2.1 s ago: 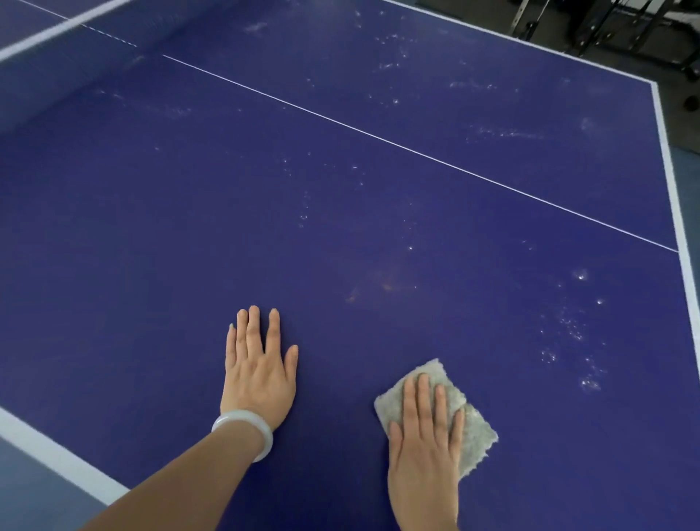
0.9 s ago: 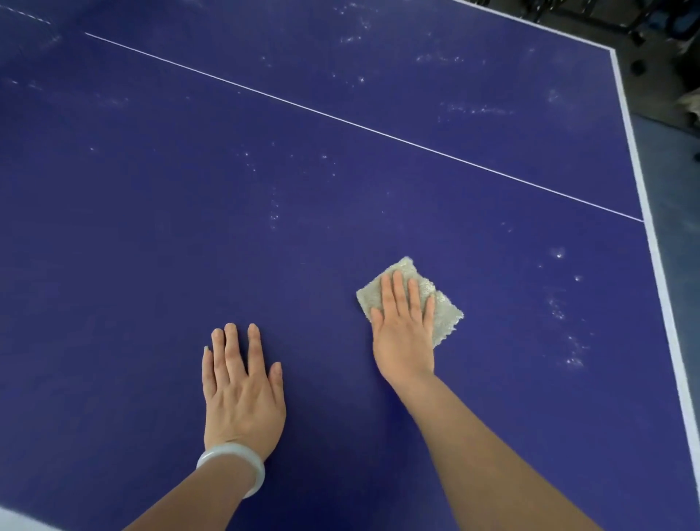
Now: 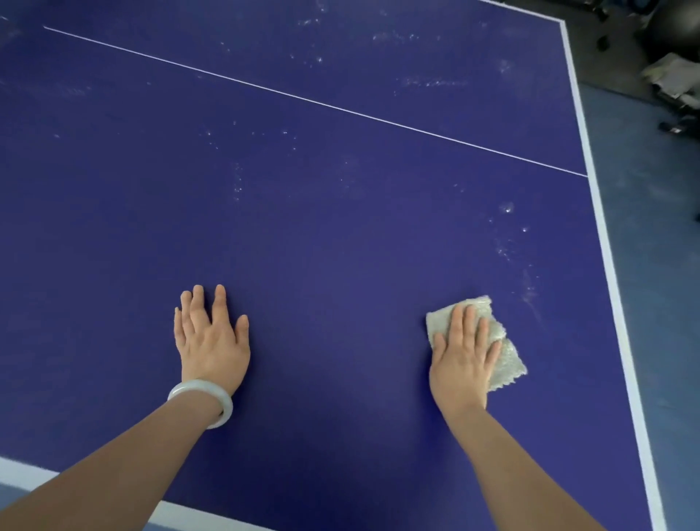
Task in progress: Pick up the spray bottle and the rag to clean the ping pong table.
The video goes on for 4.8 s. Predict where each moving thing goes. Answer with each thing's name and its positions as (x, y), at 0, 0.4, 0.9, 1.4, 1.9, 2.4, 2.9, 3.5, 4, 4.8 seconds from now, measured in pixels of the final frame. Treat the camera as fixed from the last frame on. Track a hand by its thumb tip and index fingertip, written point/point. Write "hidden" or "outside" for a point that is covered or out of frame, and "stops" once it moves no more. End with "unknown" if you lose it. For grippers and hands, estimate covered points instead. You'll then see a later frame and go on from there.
gray cleaning rag: (476, 342) (576, 365) (513, 333) (486, 294) (520, 306) (609, 339) (622, 358) (643, 495) (500, 327) (563, 283)
left hand: (237, 316)/(213, 289) (399, 317)/(377, 283) (404, 321)/(379, 295) (411, 320)/(379, 295) (413, 320)/(379, 296) (413, 319)/(381, 292) (411, 320)/(382, 290) (409, 320)/(381, 291) (410, 323)/(380, 294) (418, 319)/(380, 297)
right hand: (445, 333)/(467, 308) (548, 355)/(565, 329) (493, 343)/(490, 310) (462, 299)/(462, 269) (494, 305)/(506, 279) (585, 340)/(593, 314) (612, 372)/(618, 343) (629, 515)/(627, 470) (479, 341)/(477, 306) (536, 277)/(551, 257)

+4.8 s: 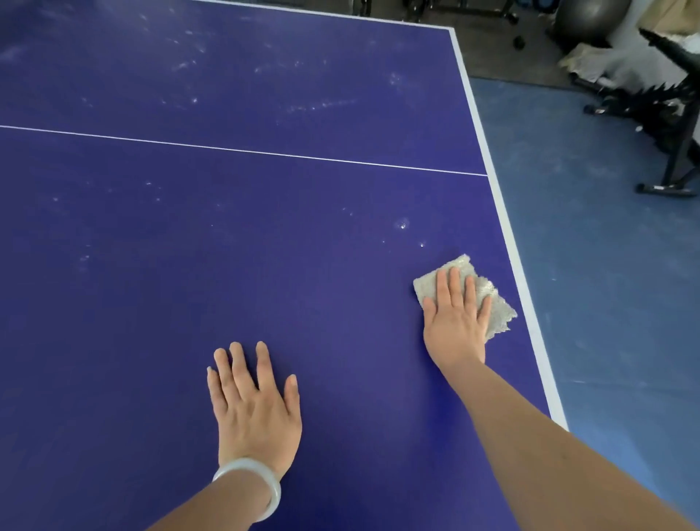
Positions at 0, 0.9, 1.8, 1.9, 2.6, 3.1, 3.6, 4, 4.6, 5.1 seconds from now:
gray cleaning rag: (464, 298) (480, 196) (357, 233) (387, 230) (491, 275) (456, 301) (412, 311) (345, 302) (414, 351) (337, 305)
left hand: (288, 378)/(255, 355) (329, 281)/(298, 265) (328, 279)/(296, 256) (328, 281)/(296, 256) (327, 282)/(296, 259) (326, 284)/(296, 259) (177, 342)/(146, 313) (174, 345)/(149, 319) (175, 343)/(148, 317) (170, 338)/(149, 312)
right hand: (434, 297)/(449, 270) (456, 192)/(465, 178) (334, 245)/(334, 218) (369, 242)/(364, 216) (462, 272)/(475, 248) (427, 300)/(441, 272) (379, 309)/(399, 279) (324, 318)/(326, 282) (391, 356)/(403, 320) (309, 317)/(321, 282)

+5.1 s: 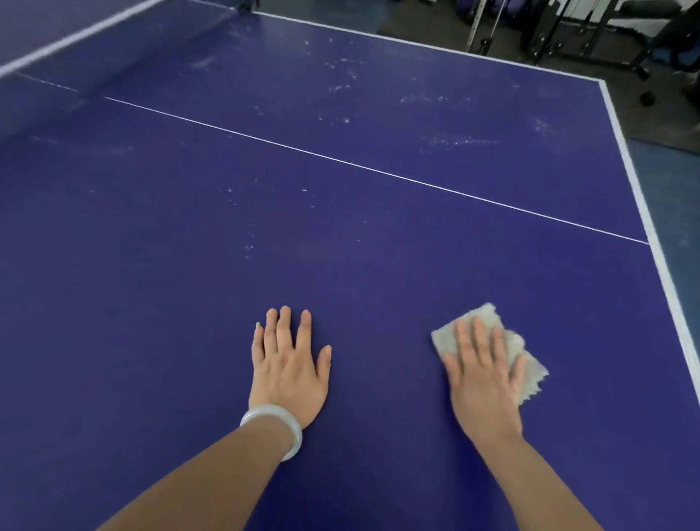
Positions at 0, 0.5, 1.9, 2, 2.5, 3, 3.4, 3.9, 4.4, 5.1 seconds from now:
gray cleaning rag: (489, 353) (387, 333) (405, 223) (338, 216) (358, 183) (385, 204) (280, 226) (282, 252) (293, 305) (387, 400)
left hand: (324, 344)/(300, 312) (320, 350)/(306, 327) (212, 267)/(199, 252) (212, 265)/(199, 251) (210, 262)/(201, 247) (210, 259)/(200, 257) (212, 270)/(199, 257) (214, 274)/(199, 250) (214, 273)/(198, 249) (130, 307)/(147, 280)
right hand: (455, 357)/(471, 324) (354, 337)/(375, 305) (384, 221)/(395, 199) (324, 223)/(323, 195) (346, 191)/(348, 160) (365, 211)/(375, 182) (266, 240)/(264, 209) (260, 263)/(267, 233) (270, 308)/(289, 278) (366, 388)/(394, 358)

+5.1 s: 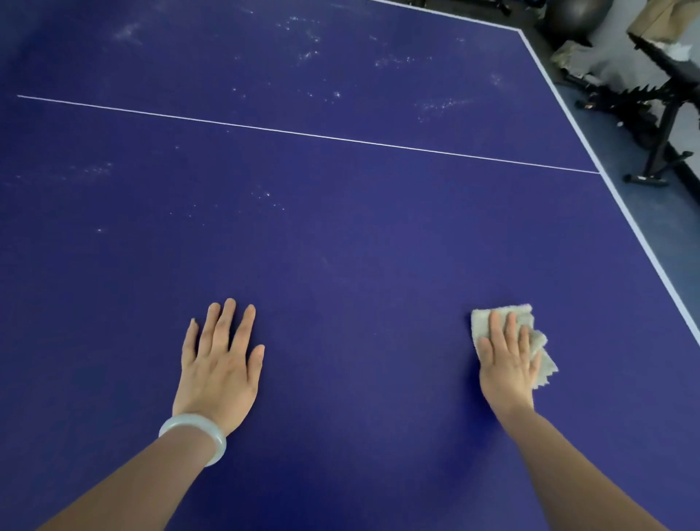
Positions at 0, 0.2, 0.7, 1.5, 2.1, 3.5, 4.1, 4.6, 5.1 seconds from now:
gray cleaning rag: (512, 345) (397, 363) (456, 379) (505, 387) (459, 449) (313, 288) (362, 223) (324, 189) (254, 197)
left hand: (255, 346)/(243, 314) (254, 347)/(242, 313) (255, 347)/(243, 312) (254, 347)/(242, 311) (255, 348)/(243, 312) (185, 288)/(160, 265) (181, 287)/(160, 272) (177, 282)/(162, 277) (181, 285)/(160, 263)
right hand: (489, 342)/(499, 312) (379, 392)/(378, 341) (429, 370)/(451, 340) (477, 382)/(493, 351) (429, 444)/(449, 410) (305, 311)/(290, 278) (346, 222)/(350, 198) (316, 198)/(310, 168) (243, 215)/(229, 189)

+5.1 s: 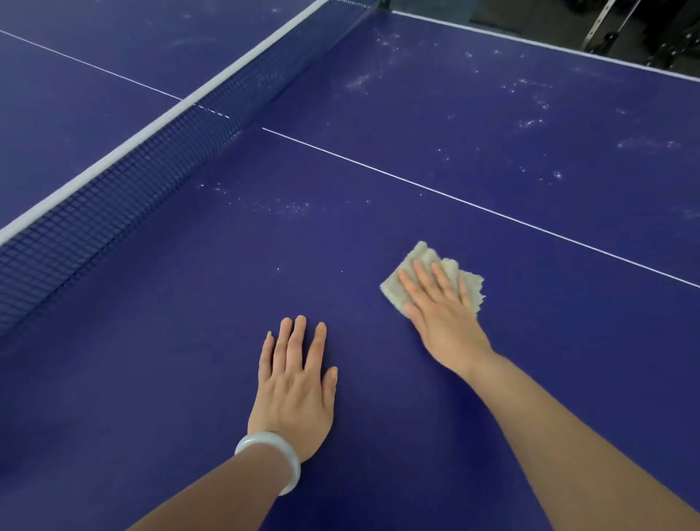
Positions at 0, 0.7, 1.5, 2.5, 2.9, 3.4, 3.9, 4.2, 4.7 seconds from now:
gray cleaning rag: (432, 285) (446, 373) (328, 490) (372, 436) (408, 330) (444, 240) (297, 192) (412, 228) (394, 274)
left hand: (330, 366)/(317, 326) (322, 370)/(320, 327) (219, 391)/(230, 338) (214, 335)/(216, 299) (200, 281)/(198, 251) (205, 283)/(201, 266) (204, 279)/(202, 257) (203, 280)/(202, 255) (201, 278)/(200, 250)
right hand: (414, 301)/(408, 266) (413, 378)/(430, 338) (298, 491)/(332, 441) (338, 432)/(374, 393) (379, 328)/(403, 295) (420, 233)/(435, 212) (285, 198)/(286, 173) (390, 222)/(407, 199) (370, 270)/(388, 246)

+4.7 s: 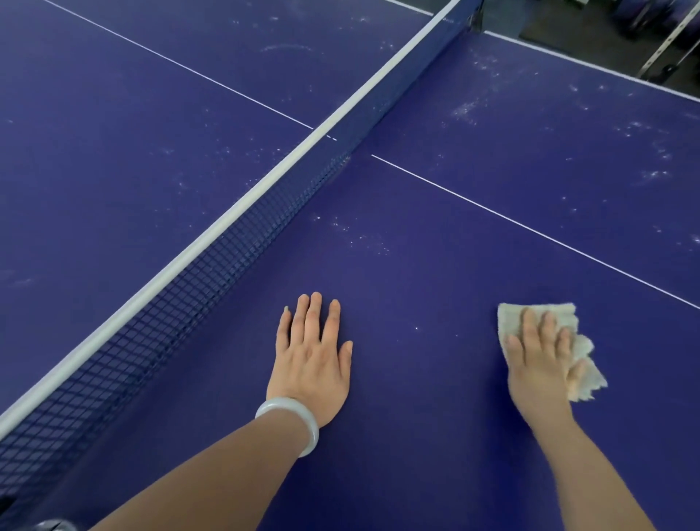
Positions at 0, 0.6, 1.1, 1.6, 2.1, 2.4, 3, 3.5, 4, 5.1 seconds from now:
gray cleaning rag: (548, 349) (471, 388) (468, 370) (435, 267) (404, 198) (352, 184) (410, 229) (401, 284) (424, 346) (409, 333)
left hand: (345, 339)/(331, 300) (344, 339)/(330, 299) (269, 334)/(252, 296) (264, 334)/(249, 307) (263, 336)/(248, 313) (264, 337)/(247, 313) (265, 332)/(250, 302) (266, 333)/(248, 300) (265, 334)/(247, 302) (217, 469)/(189, 423)
right hand: (519, 341)/(535, 313) (435, 387)/(452, 355) (434, 374)/(456, 334) (403, 258)/(423, 237) (379, 195)/(395, 177) (335, 196)/(332, 165) (390, 236)/(395, 201) (379, 296)/(381, 256) (395, 358)/(401, 316) (388, 352)/(388, 303)

